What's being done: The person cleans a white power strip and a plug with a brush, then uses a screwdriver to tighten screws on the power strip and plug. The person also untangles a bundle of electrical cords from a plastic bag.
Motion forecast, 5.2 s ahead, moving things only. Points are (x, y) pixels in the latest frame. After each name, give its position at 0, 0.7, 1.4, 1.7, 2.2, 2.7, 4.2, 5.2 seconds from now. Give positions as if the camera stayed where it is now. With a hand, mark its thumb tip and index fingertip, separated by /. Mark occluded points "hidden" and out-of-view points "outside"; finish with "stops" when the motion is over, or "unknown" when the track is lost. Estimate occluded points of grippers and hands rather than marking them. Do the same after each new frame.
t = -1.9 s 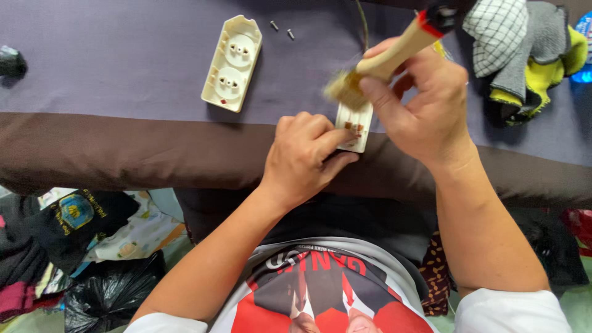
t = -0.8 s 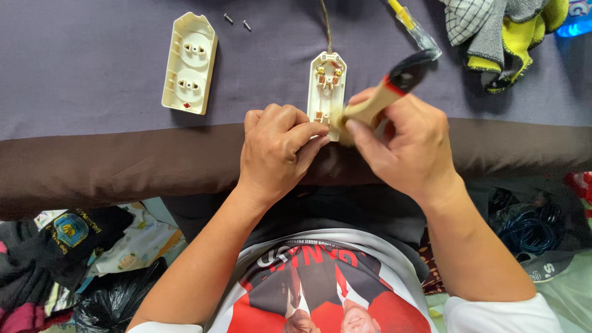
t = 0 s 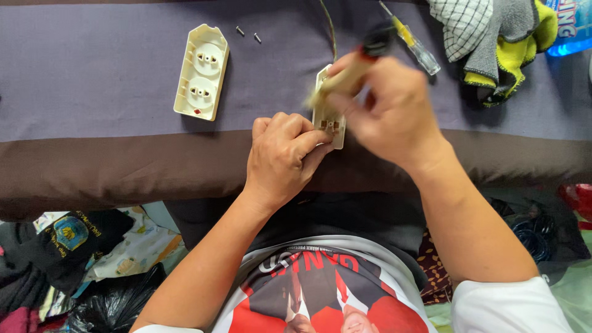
wooden-handled paintbrush: (347, 74) (440, 21) (200, 68) (177, 108) (217, 82) (233, 121) (322, 75) outside
white power strip base with cord: (328, 113) (309, 99) stops
white two-socket power strip cover: (202, 73) (202, 73) (212, 73) (211, 76) (206, 84) (231, 110) (238, 105) (233, 104)
left hand: (330, 148)/(325, 141) (304, 131)/(286, 113) (228, 114)/(190, 84) (221, 116)/(174, 80) (212, 121)/(173, 85) (240, 138)/(209, 107) (255, 139)/(211, 125) (248, 135)/(205, 115)
right hand: (336, 99)/(337, 74) (439, 35)/(447, 29) (212, 94)/(210, 60) (205, 110)/(201, 90) (236, 68)/(216, 47) (270, 126)/(246, 101) (301, 75)/(323, 70) (403, 5)/(416, 1)

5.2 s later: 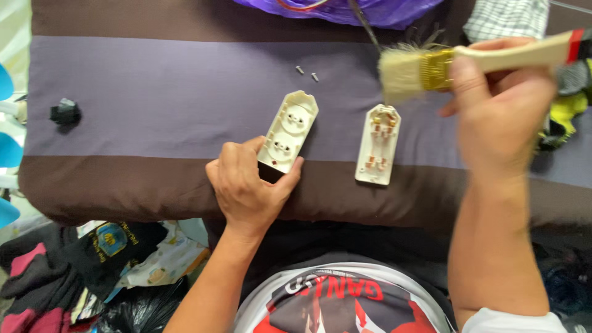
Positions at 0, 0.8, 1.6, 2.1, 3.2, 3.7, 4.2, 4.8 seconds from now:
wooden-handled paintbrush: (486, 63) (472, 119) stops
white power strip base with cord: (378, 144) (378, 144) (376, 148) (373, 148) (383, 150) (372, 152) (367, 155) (364, 155)
white two-socket power strip cover: (288, 132) (377, 159) (393, 151) (389, 148) (384, 148) (372, 150) (367, 153) (364, 153)
left hand: (298, 161)/(263, 141) (323, 165)/(364, 176) (367, 191)/(365, 151) (368, 188)/(361, 152) (372, 186)/(366, 159) (370, 135)/(368, 121) (357, 131)/(354, 116) (350, 146)/(334, 120)
right hand: (457, 62)/(468, 59) (414, 145)/(427, 107) (399, 127)/(396, 109) (393, 122)/(392, 109) (376, 136)/(390, 114) (375, 131)/(374, 112) (380, 119)/(376, 117) (377, 122)/(376, 123)

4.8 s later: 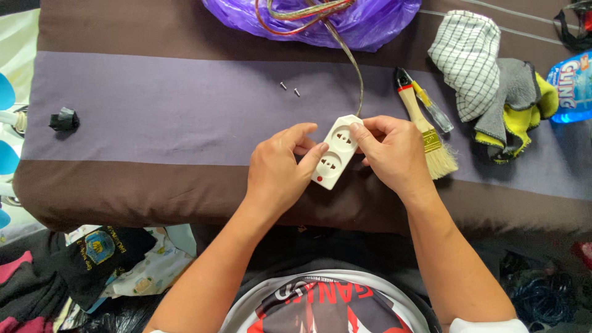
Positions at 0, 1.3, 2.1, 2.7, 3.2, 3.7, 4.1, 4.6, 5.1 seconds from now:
white power strip base with cord: (337, 154) (359, 144) (349, 148) stops
white two-socket power strip cover: (337, 152) (361, 141) (349, 146) stops
yellow and clear screwdriver: (428, 102) (428, 102) (428, 102) (438, 72) (436, 39) (432, 43) (429, 47) (442, 50) (447, 44)
small silver screw: (297, 93) (348, 164) (333, 97) (331, 83) (340, 93) (342, 93) (344, 93) (354, 95) (362, 96)
left hand: (328, 149)/(314, 127) (348, 169)/(348, 151) (331, 101)/(335, 89) (327, 88)/(331, 80) (337, 99)/(340, 90) (339, 100)/(342, 90) (340, 99)/(342, 91) (350, 99)/(351, 90) (361, 104)/(362, 92)
right hand: (352, 128)/(352, 130) (351, 167)/(351, 164) (430, 120)/(444, 114) (439, 90)/(445, 77) (434, 49)/(443, 40) (425, 52)/(436, 45) (427, 51)/(435, 46) (420, 60)/(449, 43) (417, 68)/(462, 36)

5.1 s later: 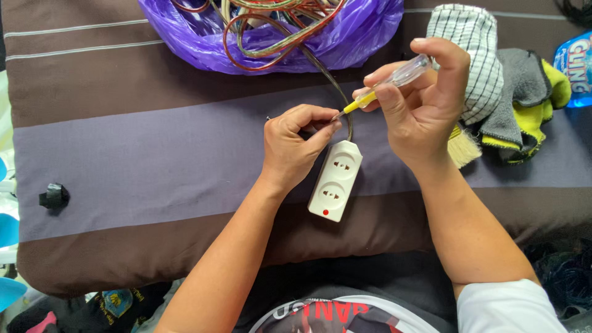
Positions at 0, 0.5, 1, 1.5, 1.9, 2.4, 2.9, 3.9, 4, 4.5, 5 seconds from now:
white power strip base with cord: (336, 183) (336, 183) (336, 183) (327, 186) (324, 185) (322, 184) (321, 185) (321, 183) stops
white two-socket power strip cover: (336, 181) (336, 181) (336, 181) (326, 184) (324, 184) (322, 183) (321, 183) (320, 181) stops
yellow and clear screwdriver: (384, 88) (382, 84) (385, 80) (408, 108) (372, 142) (359, 143) (352, 152) (320, 169) (321, 167) (340, 161) (328, 170)
small silver screw: (335, 118) (330, 120) (329, 119) (343, 142) (327, 168) (323, 167) (321, 167) (314, 172) (314, 171) (325, 167) (323, 173)
left hand: (338, 123)/(337, 112) (334, 123)/(328, 118) (334, 126)/(324, 115) (332, 174)/(333, 141) (334, 188)/(336, 153) (333, 187)/(334, 153) (331, 186)/(333, 153) (331, 185)/(332, 151) (331, 185)/(334, 151) (330, 184)/(333, 149) (332, 181)/(335, 145)
right hand: (380, 89)/(418, 53) (386, 84)/(423, 49) (374, 85)/(419, 38) (407, 112)/(465, 60) (370, 143)/(406, 104) (360, 146)/(391, 110) (353, 160)/(376, 124) (324, 166)/(334, 154) (334, 166)/(337, 153) (347, 164)/(382, 149) (337, 158)/(358, 148)

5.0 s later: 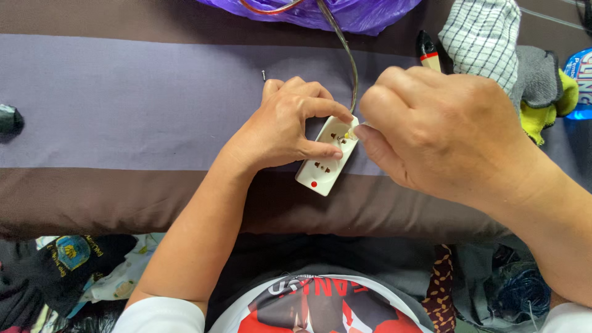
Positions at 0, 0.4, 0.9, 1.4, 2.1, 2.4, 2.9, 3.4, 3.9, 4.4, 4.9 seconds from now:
white power strip base with cord: (327, 155) (332, 148) (333, 147) (329, 147) (329, 146) (330, 147) (330, 147) (329, 148) (330, 148) (330, 131) (330, 132)
white two-socket power strip cover: (327, 154) (332, 146) (333, 146) (329, 145) (329, 145) (330, 145) (330, 145) (329, 146) (330, 147) (331, 129) (330, 130)
yellow and clear screwdriver: (355, 132) (353, 135) (357, 130) (361, 131) (366, 129) (367, 130) (361, 125) (369, 129) (364, 123) (387, 112) (383, 124)
left hand: (338, 158)/(347, 119) (352, 175)/(327, 124) (347, 171)/(326, 124) (345, 170)/(323, 124) (346, 170)/(323, 125) (346, 170)/(323, 125) (346, 172)/(323, 125) (345, 171)/(322, 126) (346, 176)/(318, 131) (332, 154)/(316, 113) (330, 152)/(314, 115)
right hand: (359, 125)/(386, 116) (353, 125)/(390, 115) (357, 130)/(383, 116) (340, 132)/(386, 123) (347, 133)/(394, 120) (346, 123)/(395, 119) (360, 126)/(376, 107) (349, 135)/(398, 123) (360, 129)/(385, 108) (388, 115)/(400, 100) (377, 126)/(416, 121)

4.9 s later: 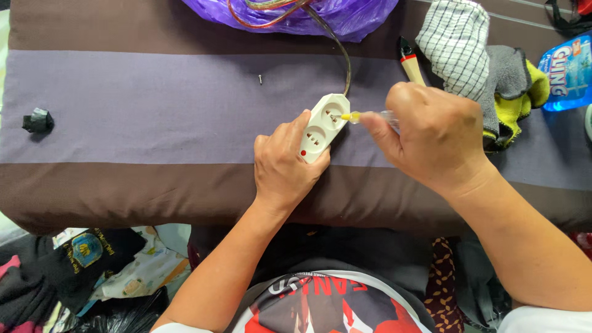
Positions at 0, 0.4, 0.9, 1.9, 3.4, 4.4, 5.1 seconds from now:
white power strip base with cord: (324, 129) (326, 129) (323, 130) (323, 130) (318, 124) (314, 122) (315, 119)
white two-socket power strip cover: (324, 127) (326, 127) (323, 128) (323, 128) (318, 122) (313, 121) (315, 117)
yellow and clear screwdriver: (372, 117) (374, 108) (398, 71) (361, 92) (365, 93) (330, 110) (346, 130)
small silver screw: (261, 80) (261, 80) (261, 80) (311, 126) (313, 123) hidden hidden
left hand: (324, 148)/(307, 112) (329, 150)/(308, 116) (274, 80)/(259, 68) (309, 134)/(297, 110) (315, 141)/(294, 107) (314, 155)/(290, 124) (317, 147)/(293, 108)
right hand: (366, 120)/(402, 113) (360, 110)/(388, 102) (420, 47)/(418, 42) (357, 91)/(386, 59) (357, 96)/(394, 51) (318, 116)/(335, 77) (348, 131)/(362, 121)

